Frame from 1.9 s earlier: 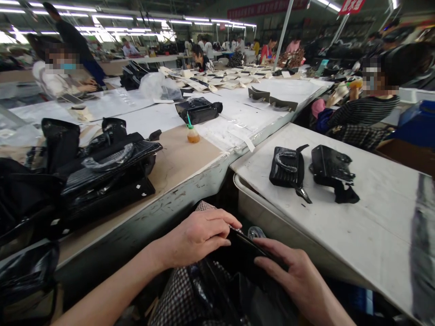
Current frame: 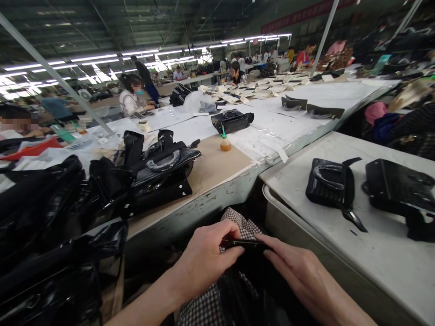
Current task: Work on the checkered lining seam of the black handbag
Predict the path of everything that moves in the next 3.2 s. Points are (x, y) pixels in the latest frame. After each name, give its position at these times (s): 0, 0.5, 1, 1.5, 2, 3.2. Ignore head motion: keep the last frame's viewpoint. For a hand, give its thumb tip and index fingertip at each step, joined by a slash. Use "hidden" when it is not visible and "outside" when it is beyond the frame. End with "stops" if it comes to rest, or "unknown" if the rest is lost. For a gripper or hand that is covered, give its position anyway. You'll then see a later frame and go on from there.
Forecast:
black glossy handbag: (248, 288) (250, 292) (251, 296) (253, 290) (257, 293) (258, 286)
left hand: (239, 249)/(238, 247) (240, 251)/(245, 257) (243, 256)/(250, 256) (239, 251)/(243, 247) (247, 247)/(251, 252) (253, 248)/(260, 248)
right hand: (271, 253)/(254, 237) (265, 258)/(253, 245) (259, 250)/(254, 257) (259, 245)/(259, 253) (262, 243)/(263, 251) (266, 254)/(258, 247)

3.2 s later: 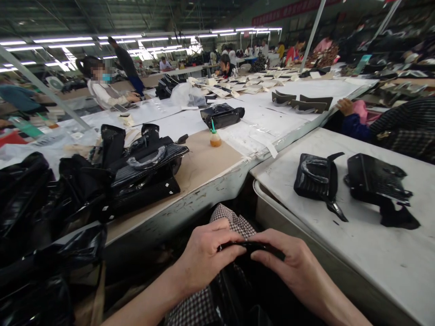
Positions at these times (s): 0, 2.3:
black glossy handbag: (246, 288) (247, 259)
left hand: (242, 248)/(249, 248) (227, 231)/(237, 238)
right hand: (255, 253)/(247, 246) (265, 251)/(260, 257)

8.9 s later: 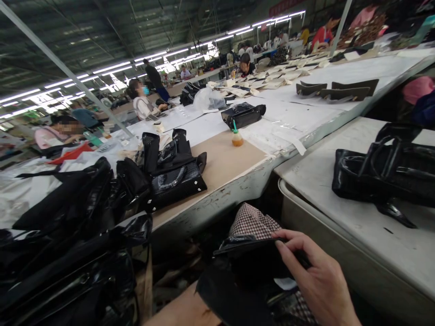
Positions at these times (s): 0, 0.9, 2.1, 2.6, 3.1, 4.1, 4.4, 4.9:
black glossy handbag: (248, 276) (248, 278) (251, 283) (272, 223) (259, 230) (260, 278) stops
left hand: (226, 295)/(230, 291) (239, 251)/(236, 250) (260, 245)/(258, 250) (248, 212)/(263, 195) (238, 227)/(245, 202) (276, 229)/(276, 235) (270, 229)/(268, 237) (272, 224)/(270, 229)
right hand: (280, 247)/(285, 259) (275, 246)/(276, 258) (281, 251)/(285, 262) (267, 216)/(292, 209) (260, 251)/(260, 205) (274, 279)/(277, 234) (280, 271)/(274, 242) (287, 265)/(276, 236)

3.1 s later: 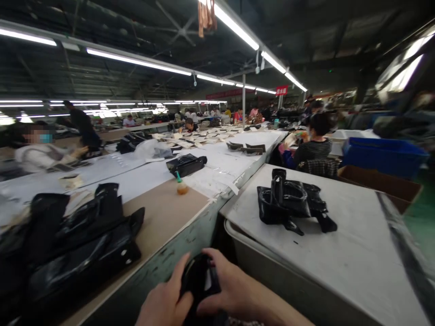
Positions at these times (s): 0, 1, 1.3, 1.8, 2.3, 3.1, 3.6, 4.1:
black glossy handbag: (200, 290) outside outside outside outside outside outside outside
left hand: (178, 297)/(188, 260) (212, 279)/(213, 286) (207, 281)/(206, 292) (209, 275)/(208, 282) (210, 274)/(208, 283) (200, 282)/(194, 288) (198, 294)/(193, 301) (198, 276)/(192, 287)
right hand: (200, 316)/(200, 258) outside/(219, 285) outside/(217, 299) (228, 321)/(218, 290) (220, 308)/(210, 294) (213, 291)/(204, 275) (217, 292)/(206, 273) (214, 296)/(204, 275)

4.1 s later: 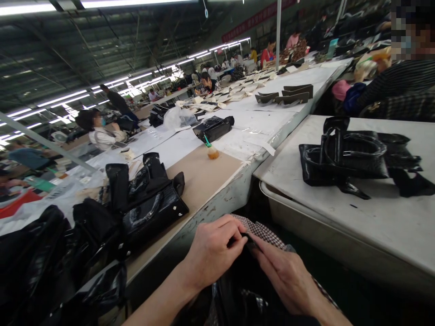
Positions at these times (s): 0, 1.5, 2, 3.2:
black glossy handbag: (245, 290) (254, 291) (256, 296) (256, 306)
left hand: (242, 237)/(238, 247) (242, 262)/(245, 254) (248, 250)/(247, 256) (245, 258)/(253, 251)
right hand: (260, 253)/(246, 233) (268, 242)/(253, 237) (263, 246)/(257, 241) (262, 247)/(256, 244)

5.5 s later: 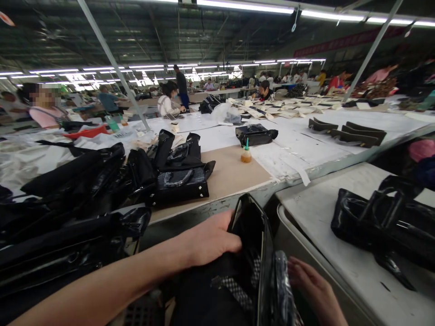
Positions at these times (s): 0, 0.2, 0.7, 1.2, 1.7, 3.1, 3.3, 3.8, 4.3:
black glossy handbag: (241, 272) (245, 282) (272, 295) (276, 307) (270, 315) (259, 295) (255, 289) (263, 283) (263, 287)
left hand: (238, 254)/(253, 234) (255, 266)/(267, 242) (267, 263)/(274, 248) (259, 279)/(273, 268) (248, 292)/(273, 270) (247, 256)/(240, 263) (252, 243)/(247, 249) (253, 245)/(247, 255) (256, 246)/(248, 258)
right hand: (307, 255)/(299, 254) (319, 244)/(310, 238) (294, 263)/(289, 249) (303, 277)/(285, 242) (279, 255)/(279, 255) (261, 235)/(263, 242) (262, 236)/(262, 244) (274, 244)/(266, 247) (271, 241)/(271, 247)

